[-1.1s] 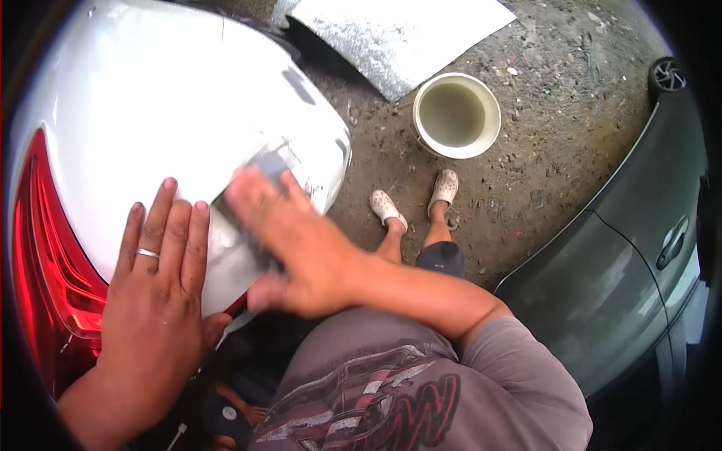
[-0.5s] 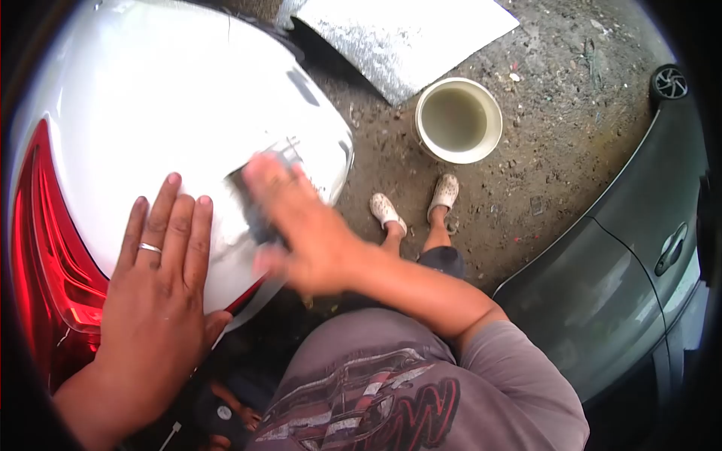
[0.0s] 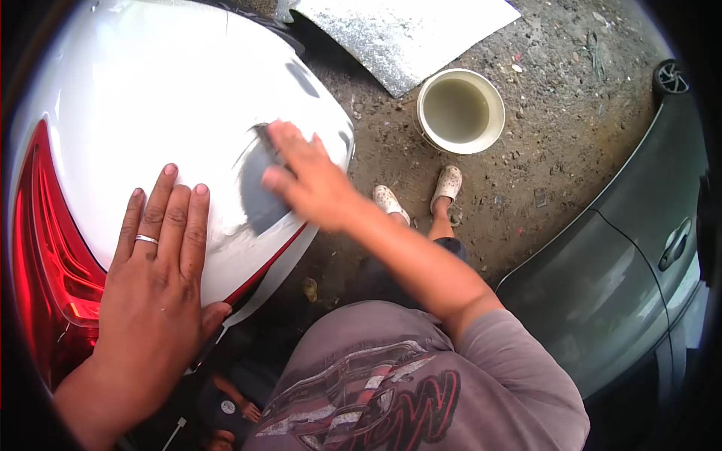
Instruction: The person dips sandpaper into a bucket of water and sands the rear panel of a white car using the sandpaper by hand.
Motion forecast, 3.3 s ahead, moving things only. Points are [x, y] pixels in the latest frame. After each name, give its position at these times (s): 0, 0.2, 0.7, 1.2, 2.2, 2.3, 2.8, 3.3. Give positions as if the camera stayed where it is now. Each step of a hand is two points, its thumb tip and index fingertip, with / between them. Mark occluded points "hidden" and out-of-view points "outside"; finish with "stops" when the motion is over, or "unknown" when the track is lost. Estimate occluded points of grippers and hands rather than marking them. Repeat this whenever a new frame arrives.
dark sandpaper sanding block: [274, 154] [243, 249] [249, 228] [255, 211] [290, 189] [288, 188] [288, 186] [275, 211]
right hand: [257, 195]/[277, 123] [240, 314]/[221, 187] unknown

